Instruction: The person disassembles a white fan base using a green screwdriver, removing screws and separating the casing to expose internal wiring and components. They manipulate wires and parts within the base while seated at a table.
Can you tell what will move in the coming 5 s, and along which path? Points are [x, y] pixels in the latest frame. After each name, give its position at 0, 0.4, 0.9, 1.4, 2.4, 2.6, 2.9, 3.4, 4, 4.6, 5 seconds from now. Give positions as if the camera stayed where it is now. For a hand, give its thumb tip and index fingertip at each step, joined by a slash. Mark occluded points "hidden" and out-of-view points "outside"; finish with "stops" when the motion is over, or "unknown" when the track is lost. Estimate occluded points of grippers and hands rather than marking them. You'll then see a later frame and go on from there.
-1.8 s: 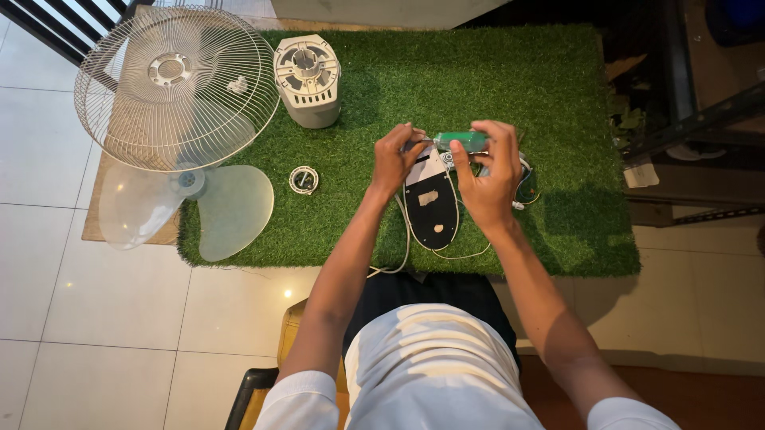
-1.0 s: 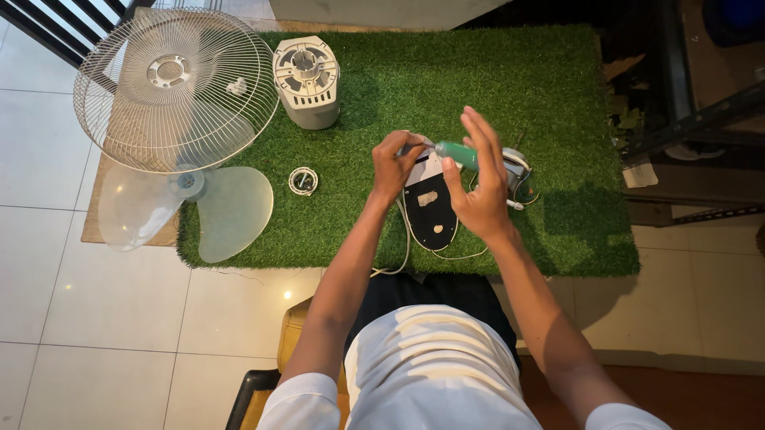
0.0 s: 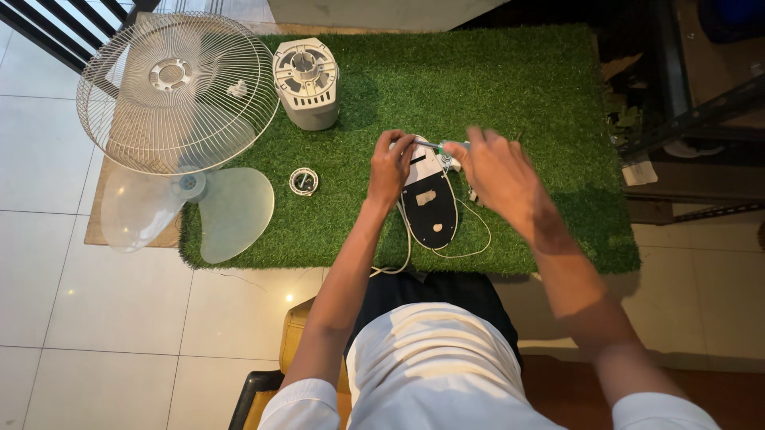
green-handled screwdriver: [445, 147] [441, 147] [442, 144] [445, 145] [458, 163] [452, 176] [454, 166] [452, 164] [451, 175] [470, 186] [471, 185]
left hand: [414, 146]/[413, 137] [415, 146]/[413, 136] [414, 144]/[412, 134] [415, 144]/[413, 135] [418, 143]/[409, 141] [412, 141]/[405, 140] [388, 144]/[390, 143] [304, 177]/[302, 172] [423, 175]/[415, 135] [435, 177]/[436, 134] [436, 178]/[438, 135]
right hand: [452, 148]/[469, 140] [451, 160]/[441, 146] [462, 163]/[447, 152] [449, 148]/[459, 143] [460, 181]/[466, 177] [449, 186]/[453, 186] [446, 188]/[443, 180] [444, 189]/[442, 180] [456, 187]/[463, 175] [490, 192]/[499, 188] [490, 192]/[498, 190]

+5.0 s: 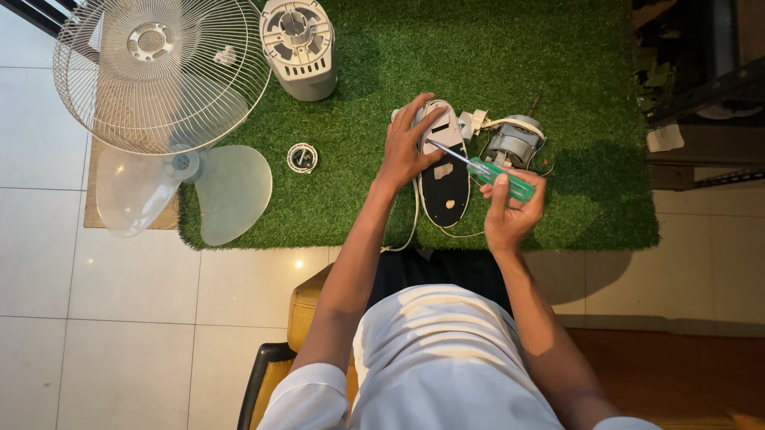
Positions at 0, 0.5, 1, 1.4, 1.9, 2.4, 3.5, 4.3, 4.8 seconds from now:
green-handled screwdriver: [479, 168] [471, 177] [464, 160] [466, 158] [470, 145] [473, 149] [459, 156] stops
left hand: [442, 158]/[444, 110] [445, 157]/[447, 109] [442, 157]/[446, 107] [440, 157]/[442, 107] [440, 156]/[443, 112] [431, 151]/[429, 118] [419, 153]/[420, 142] stops
right hand: [501, 177]/[509, 174] [482, 188]/[494, 185] [465, 169]/[469, 157] [477, 149]/[470, 161] [474, 146]/[492, 138] [480, 163]/[494, 135] [466, 161]/[474, 153] [458, 176]/[460, 153] [457, 178]/[458, 159]

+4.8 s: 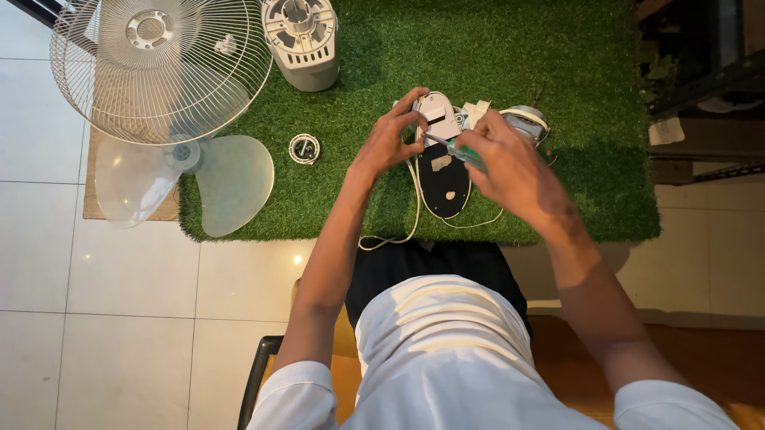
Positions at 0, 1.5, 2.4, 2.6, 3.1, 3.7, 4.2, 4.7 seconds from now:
green-handled screwdriver: [455, 149] [488, 145] hidden hidden hidden hidden hidden hidden
white oval fan base: [441, 155] [438, 154] [432, 156] [431, 157] [428, 157] stops
small white slotted plate: [436, 117] [433, 117] [424, 121] [424, 122] [420, 124] stops
black base cover: [445, 178] [443, 175] [438, 174] [438, 176] [426, 171] [421, 169] stops
left hand: [421, 144]/[423, 131] [428, 146]/[427, 132] [422, 143]/[422, 133] [424, 144]/[410, 140] [418, 149]/[410, 139] [418, 138]/[410, 138] [372, 149]/[369, 143] [300, 157]/[296, 147]
right hand: [459, 169]/[459, 150] [490, 167]/[501, 147] [463, 173]/[462, 165] [461, 175]/[463, 166] [401, 179]/[430, 128] [401, 180]/[426, 134] stops

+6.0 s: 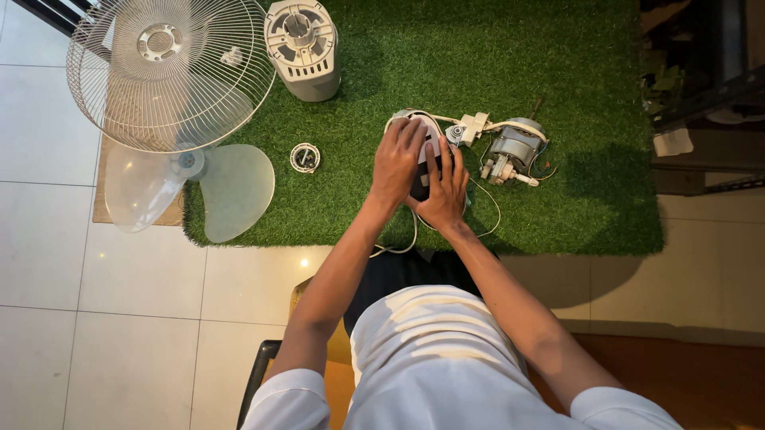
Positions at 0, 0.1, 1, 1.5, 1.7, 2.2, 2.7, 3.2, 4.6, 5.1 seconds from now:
small white slotted plate: [427, 136] [427, 136] [431, 140] [435, 146] [429, 146] [387, 156] [325, 164] [309, 161] [303, 151] [304, 152]
black base cover: [422, 183] [422, 183] [432, 193] [438, 187] stops
left hand: [419, 145]/[420, 125] [417, 146]/[421, 123] [420, 143]/[424, 123] [433, 146]/[422, 125] [429, 149]/[411, 129] [379, 160]/[362, 142] [313, 169]/[296, 156] [305, 175]/[277, 154] [291, 175]/[282, 162] [353, 190]/[348, 180]
right hand: [397, 193]/[430, 145] [398, 193]/[431, 145] [424, 166]/[445, 136] [452, 142]/[453, 139] [449, 144]/[448, 142] [401, 154]/[401, 150] [334, 166]/[335, 157] [317, 177]/[311, 152] [319, 172]/[314, 149] [379, 188]/[376, 167]

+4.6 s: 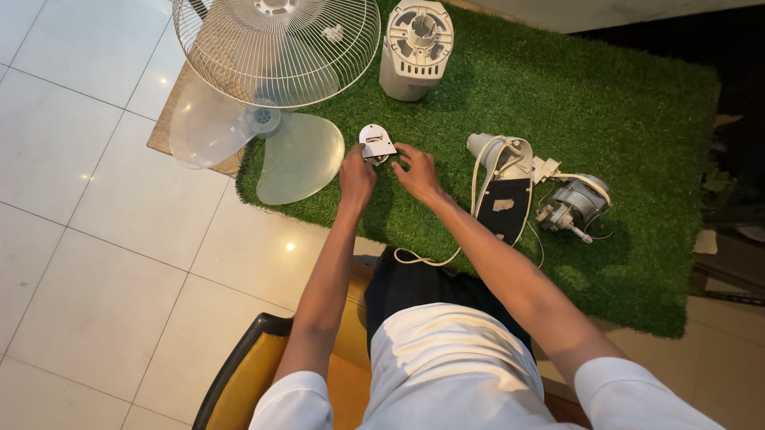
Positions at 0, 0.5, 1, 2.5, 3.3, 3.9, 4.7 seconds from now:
black base cover: [502, 214] [502, 214] [502, 214] [513, 223] [512, 228] [504, 219] [415, 194]
left hand: [368, 160]/[363, 145] [435, 193]/[433, 182] [503, 209]/[503, 197] [517, 213]/[525, 188] [510, 225]/[508, 191] [499, 235]/[495, 219] [404, 211]/[397, 199]
right hand: [394, 165]/[395, 143] [465, 200]/[471, 179] [528, 211]/[536, 196] [546, 214]/[551, 191] [546, 236]/[540, 232] [536, 230]/[530, 224] [445, 221]/[449, 200]

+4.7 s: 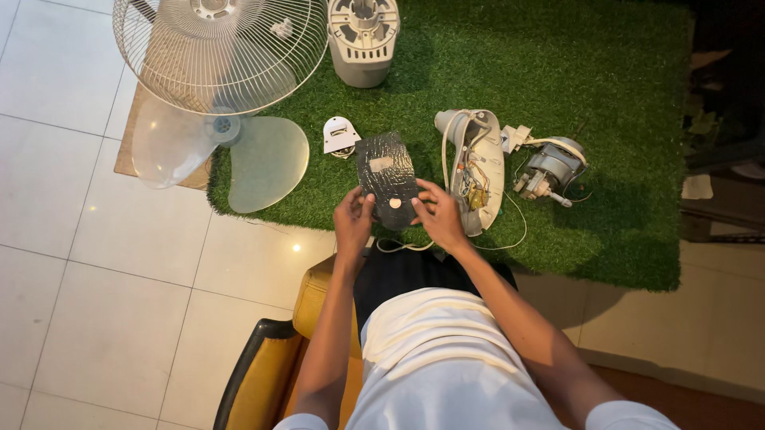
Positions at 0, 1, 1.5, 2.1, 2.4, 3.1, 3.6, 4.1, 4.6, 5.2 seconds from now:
black base cover: [387, 178] [347, 155] [346, 150] [333, 124] stops
white power cord: [446, 173] [446, 173] [446, 173] [446, 173] [446, 173] [446, 173] [470, 195] [464, 194] [464, 193] [463, 187]
left hand: [371, 196]/[365, 185] [347, 193]/[347, 188] [347, 187]/[345, 181] [350, 174]/[326, 163] [372, 183]/[362, 172] [472, 137]/[468, 105] [468, 140]/[468, 105] [467, 134]/[457, 113] [464, 132]/[460, 120] [463, 109]/[459, 106]
right hand: [414, 201]/[415, 179] [370, 186]/[374, 163] [369, 185]/[371, 162] [369, 196]/[369, 171] [410, 194]/[406, 174] [466, 218]/[507, 184] [464, 219]/[503, 185] [464, 221]/[500, 186] [464, 221]/[498, 186] [449, 185]/[509, 141]

